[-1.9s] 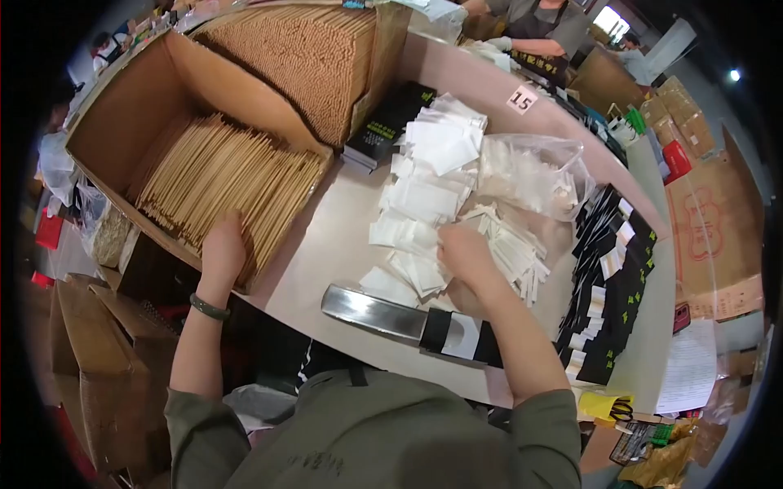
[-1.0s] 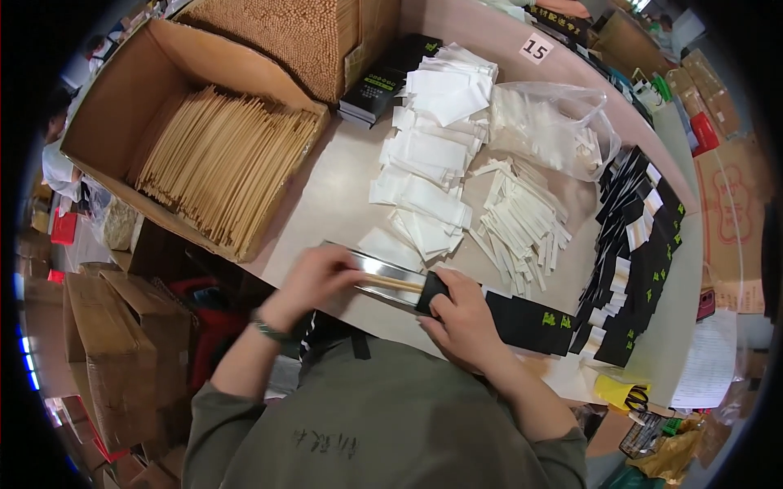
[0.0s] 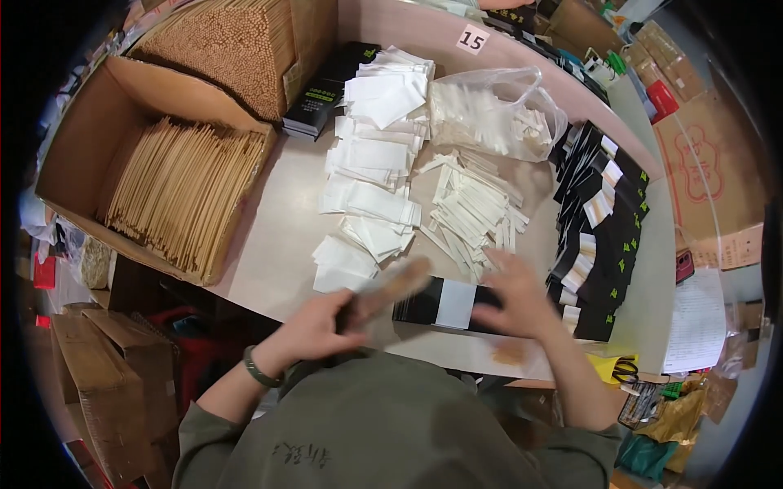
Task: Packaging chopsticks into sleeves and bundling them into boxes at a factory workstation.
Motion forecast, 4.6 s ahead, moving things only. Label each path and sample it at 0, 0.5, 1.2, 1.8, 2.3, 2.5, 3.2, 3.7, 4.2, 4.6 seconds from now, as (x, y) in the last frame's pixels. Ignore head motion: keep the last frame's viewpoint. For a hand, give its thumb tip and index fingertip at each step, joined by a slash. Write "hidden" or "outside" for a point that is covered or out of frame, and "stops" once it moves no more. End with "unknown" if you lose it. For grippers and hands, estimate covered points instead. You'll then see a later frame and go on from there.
metal scoop guide: (382, 295) (381, 248) (352, 293) (352, 293) (352, 293) (352, 293) (352, 293) (352, 293) (375, 291) (439, 334)
pair of wooden chopsticks: hidden hidden hidden hidden (275, 220) (305, 221) (330, 265) (356, 286) hidden hidden
black paper sleeve: (471, 307) (480, 307) (458, 311) (458, 311) (458, 311) (458, 311) (458, 311) (457, 311) (538, 288) hidden
white folded napkin: hidden hidden hidden hidden hidden (380, 208) (343, 285) hidden hidden hidden
left hand: (362, 339)/(355, 313) (359, 289)/(350, 265) (247, 226)/(234, 198) (186, 226)/(185, 217) (275, 263)/(279, 258) (286, 262)/(290, 260) (281, 279)/(278, 282) (327, 277)/(324, 269) (333, 314)/(329, 285) (399, 362)/(403, 328)
right hand: (477, 311)/(483, 282) (408, 301)/(428, 307) (498, 236)/(507, 232) (512, 248)/(522, 251) (431, 208)/(430, 204) (397, 209)/(405, 208) (358, 307)/(366, 297) (385, 323)/(392, 301) (449, 299)/(462, 296) (419, 319)/(421, 299)

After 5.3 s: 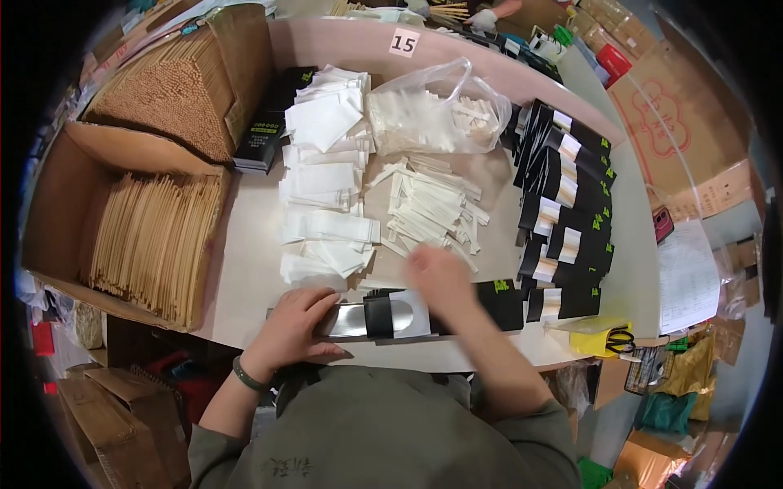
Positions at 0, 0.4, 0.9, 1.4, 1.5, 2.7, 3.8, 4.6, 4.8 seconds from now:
metal scoop guide: (343, 320) (328, 323) (328, 323) (328, 323) (328, 323) (293, 283) (323, 314) hidden hidden
pair of wooden chopsticks: hidden hidden hidden (265, 278) (297, 315) hidden hidden hidden hidden
black paper sleeve: (447, 309) (447, 309) (447, 309) (447, 309) (445, 314) (544, 265) (559, 287) stops
black paper sleeve: hidden hidden hidden hidden hidden (447, 309) (436, 305) (428, 319) (428, 319)
white folded napkin: hidden hidden (342, 249) (323, 322) (329, 322) hidden hidden hidden hidden
left hand: (339, 348)/(340, 298) (182, 279)/(175, 272) (172, 273)/(169, 269) (230, 323)/(235, 313) (245, 335)/(250, 331) (287, 314)/(279, 303) (327, 343)/(321, 292) (249, 248)/(256, 234) (240, 241)/(248, 237)
right hand: (408, 266)/(412, 261) (456, 236)/(458, 227) (363, 248)/(368, 247) (349, 330)/(353, 323) (360, 331)/(367, 319) (447, 269)/(460, 247) (345, 314)/(350, 313) (443, 268)/(446, 257) (442, 270)/(445, 259)

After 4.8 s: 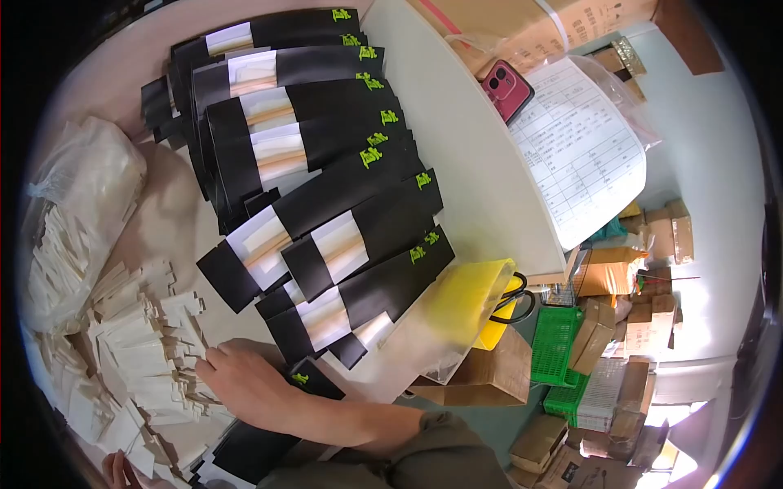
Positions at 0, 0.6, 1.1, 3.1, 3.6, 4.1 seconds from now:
metal scoop guide: hidden hidden hidden outside outside (169, 449)
black paper sleeve: (254, 447) (254, 447) (254, 447) (262, 443) (250, 409) hidden
left hand: (118, 464)/(117, 453) (106, 461)/(98, 451) outside outside (198, 481)/(181, 468) (197, 483)/(176, 483)
right hand: (219, 385)/(210, 371) (210, 380)/(204, 368) (213, 372)/(213, 363) outside/(238, 488) (219, 480)/(207, 469) (240, 383)/(238, 376)

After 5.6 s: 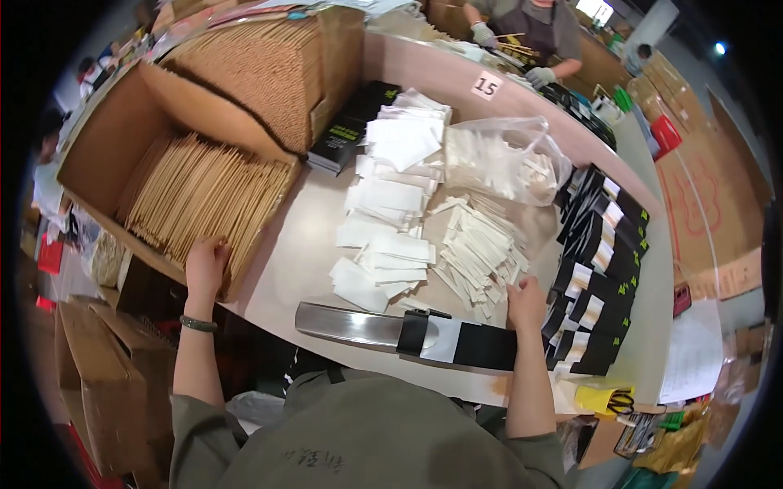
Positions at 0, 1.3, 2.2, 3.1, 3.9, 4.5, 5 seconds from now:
metal scoop guide: (367, 329) (367, 329) (351, 314) (434, 366) (369, 331) stops
black paper sleeve: hidden hidden hidden (487, 348) (469, 346) stops
left hand: (223, 248)/(221, 238) (314, 300)/(313, 298) (382, 344)/(381, 315) (401, 385)/(402, 366) (367, 351)/(387, 311) (223, 252)/(222, 245) (244, 272)/(241, 268)
right hand: (513, 286)/(520, 289) (380, 336)/(385, 332) (405, 360)/(405, 331) (419, 356)/(424, 330) (418, 301)/(422, 302) (427, 250)/(429, 248) (440, 229)/(441, 228)

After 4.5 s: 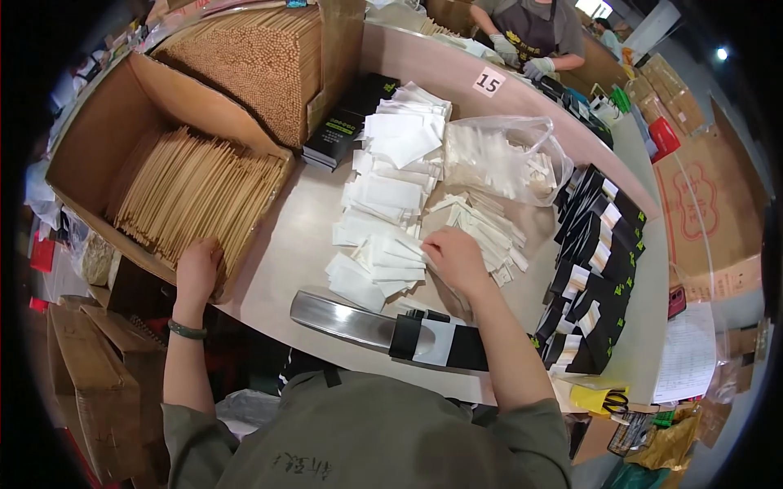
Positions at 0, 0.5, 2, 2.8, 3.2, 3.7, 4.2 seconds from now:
metal scoop guide: (362, 326) (362, 326) (362, 326) (449, 379) (380, 324) (366, 330) (366, 330)
black paper sleeve: hidden hidden hidden (485, 347) (483, 350) (463, 340) (463, 340)
left hand: (215, 250)/(214, 243) (237, 272)/(234, 268) (382, 337)/(378, 317) (405, 398)/(411, 370) (347, 349)/(350, 315) (327, 309)/(328, 269) (221, 249)/(217, 248)
right hand: (425, 249)/(426, 246) (438, 227)/(439, 226) (393, 355)/(401, 337) (420, 364)/(427, 338) (416, 332)/(431, 343) (446, 261)/(457, 253) (404, 254)/(407, 251)

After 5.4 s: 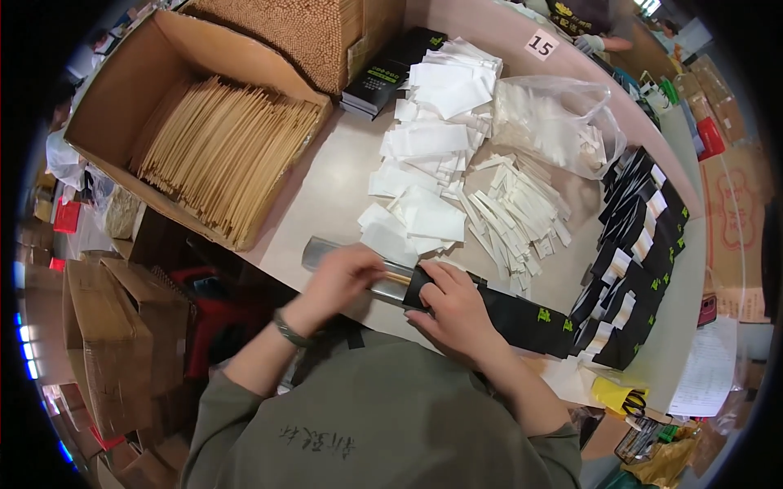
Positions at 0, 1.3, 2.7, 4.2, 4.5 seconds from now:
metal scoop guide: (373, 274) (454, 281) (395, 290) (387, 264) (400, 247)
black paper sleeve: hidden (525, 321) (498, 313) (502, 318) hidden
left hand: (376, 276)/(377, 271) (414, 328)/(413, 305) (240, 197)/(239, 193) (412, 305)/(411, 253) (371, 301)/(365, 274)
right hand: (414, 318)/(431, 304) (454, 313)/(474, 300) (450, 236)/(452, 235) (431, 306)/(440, 287) (561, 271)/(568, 271)

